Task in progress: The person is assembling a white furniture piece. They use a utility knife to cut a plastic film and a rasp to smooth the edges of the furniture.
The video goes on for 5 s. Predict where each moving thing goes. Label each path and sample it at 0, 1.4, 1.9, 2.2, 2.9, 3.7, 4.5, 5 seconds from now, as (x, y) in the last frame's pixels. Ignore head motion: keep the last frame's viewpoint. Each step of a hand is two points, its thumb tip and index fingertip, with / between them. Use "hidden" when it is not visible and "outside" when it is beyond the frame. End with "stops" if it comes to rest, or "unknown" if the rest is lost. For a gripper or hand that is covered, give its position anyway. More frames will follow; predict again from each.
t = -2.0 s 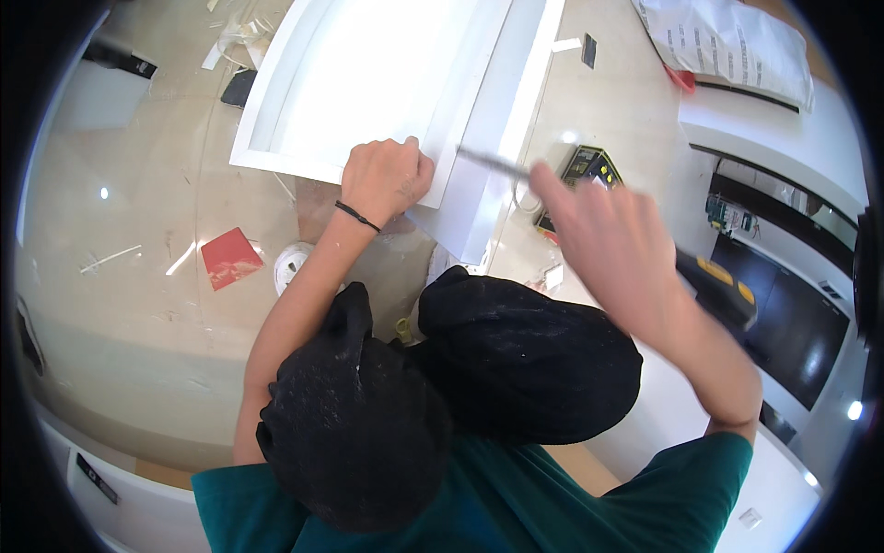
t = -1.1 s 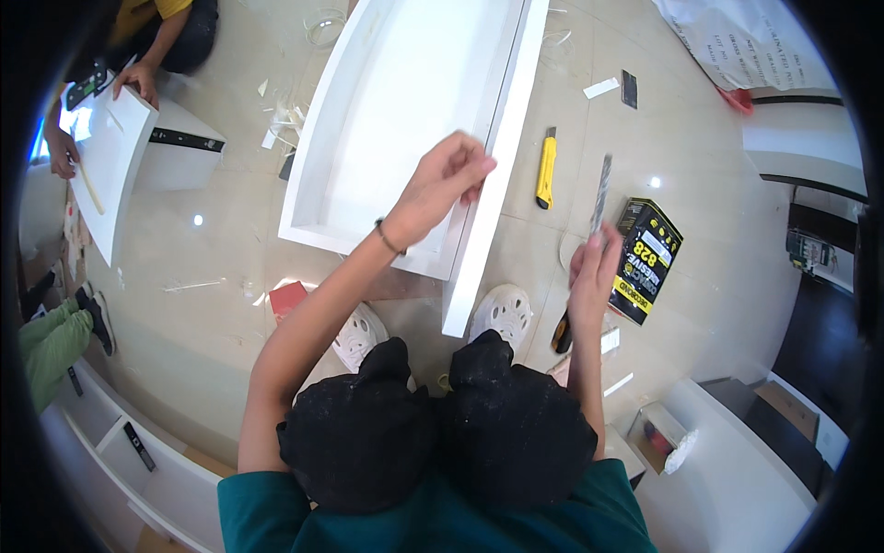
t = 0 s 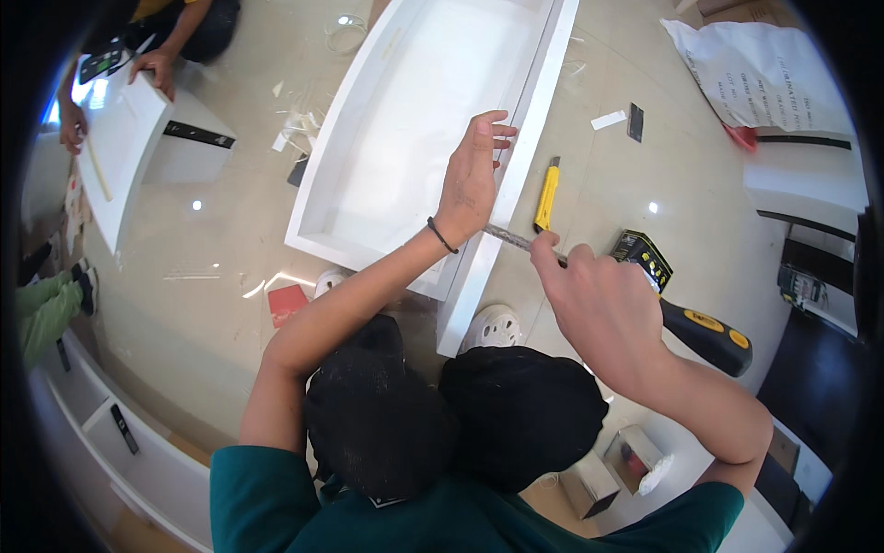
metal rasp with black and yellow handle: (608, 281) (612, 238) (616, 239) (613, 233) (615, 260) (614, 236) (615, 252) (610, 233)
left hand: (478, 116)/(505, 116) (495, 85)/(492, 57) (502, 80)/(495, 49) (492, 66)/(486, 39) (487, 94)/(487, 63) (488, 80)/(488, 54) (497, 95)/(492, 64) (496, 84)/(493, 62)
right hand: (576, 279)/(558, 244) (579, 237)/(571, 210) (581, 229)/(566, 196) (578, 218)/(568, 200) (577, 240)/(563, 210) (582, 233)/(565, 202) (574, 230)/(570, 215) (565, 216)/(565, 202)

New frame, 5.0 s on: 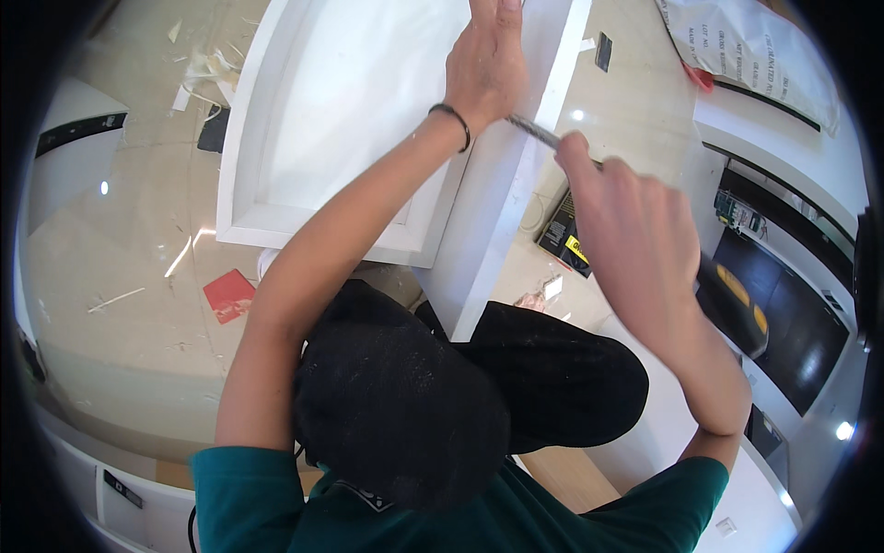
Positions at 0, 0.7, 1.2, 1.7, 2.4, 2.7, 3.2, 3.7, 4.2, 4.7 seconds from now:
metal rasp with black and yellow handle: (638, 210) (643, 235) (648, 236) (655, 213) (646, 197) (647, 197) (654, 177) (657, 162) (654, 169) (659, 178)
left hand: (504, 10)/outside (520, 15)/outside (524, 16)/outside outside outside outside unknown
right hand: (587, 182)/(588, 166) (587, 199)/(591, 184) (597, 200)/(598, 184) (605, 178)/(606, 156) (615, 181)/(601, 143) (590, 160)/(600, 149) (597, 140)/(603, 129) (596, 121)/(604, 111) (609, 142)/(606, 118) (611, 142)/(613, 126)

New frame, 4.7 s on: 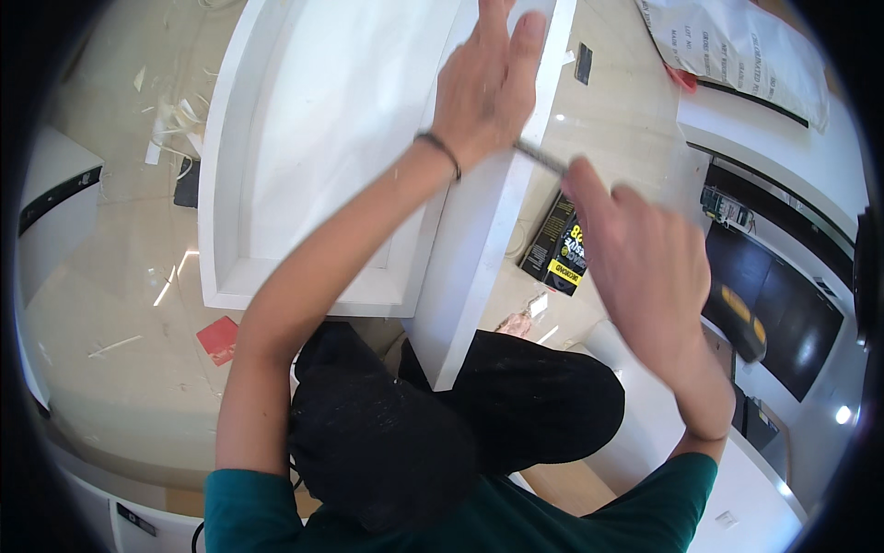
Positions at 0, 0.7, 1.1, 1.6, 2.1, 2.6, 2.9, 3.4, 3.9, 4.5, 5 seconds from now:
metal rasp with black and yellow handle: (641, 232) (638, 212) (650, 236) (640, 207) (696, 210) (466, 276) (457, 274) (451, 270) (603, 193) (660, 213) (646, 185)
left hand: (514, 7)/outside outside (524, 11)/outside outside (513, 98)/(495, 100) (458, 61)/(452, 74) (495, 116)/(476, 77) (498, 126)/(472, 70) (500, 184)/(466, 101) (532, 202)/(484, 99) (536, 204)/(497, 102)
right hand: (591, 194)/(594, 176) (577, 181)/(597, 176) (587, 191)/(606, 185) (584, 165)/(593, 151) (692, 196)/(680, 180) (464, 261)/(463, 253) (452, 264)/(451, 257) (450, 263)/(446, 253) (600, 185)/(595, 163) (617, 182)/(597, 122) (616, 181)/(578, 108)

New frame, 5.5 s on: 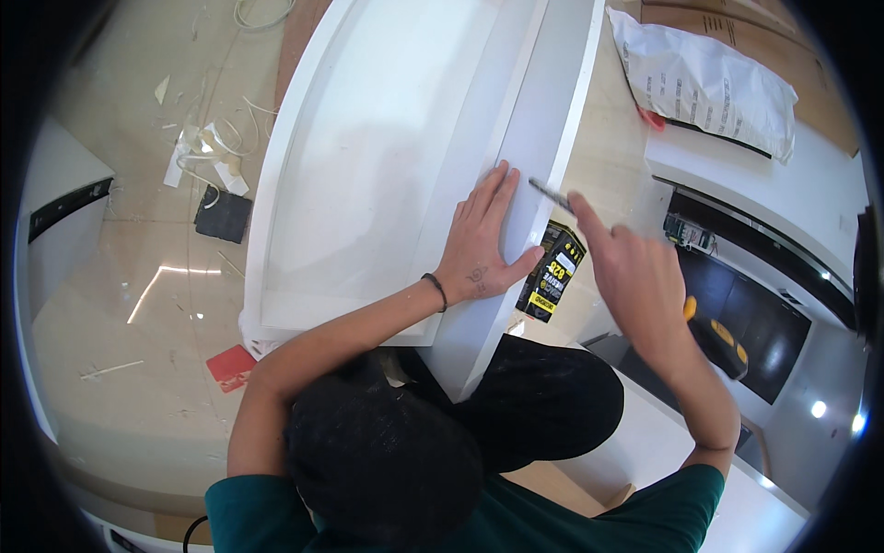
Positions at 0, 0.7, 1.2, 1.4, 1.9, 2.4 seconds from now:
metal rasp with black and yellow handle: (633, 257) (636, 261) (634, 247) (627, 202) (624, 206) (634, 227)
right hand: (600, 239)/(579, 190) (612, 256)/(589, 198) (607, 228)/(587, 174) (592, 189)/(584, 150) (579, 185)/(596, 185) (587, 190)/(603, 191)

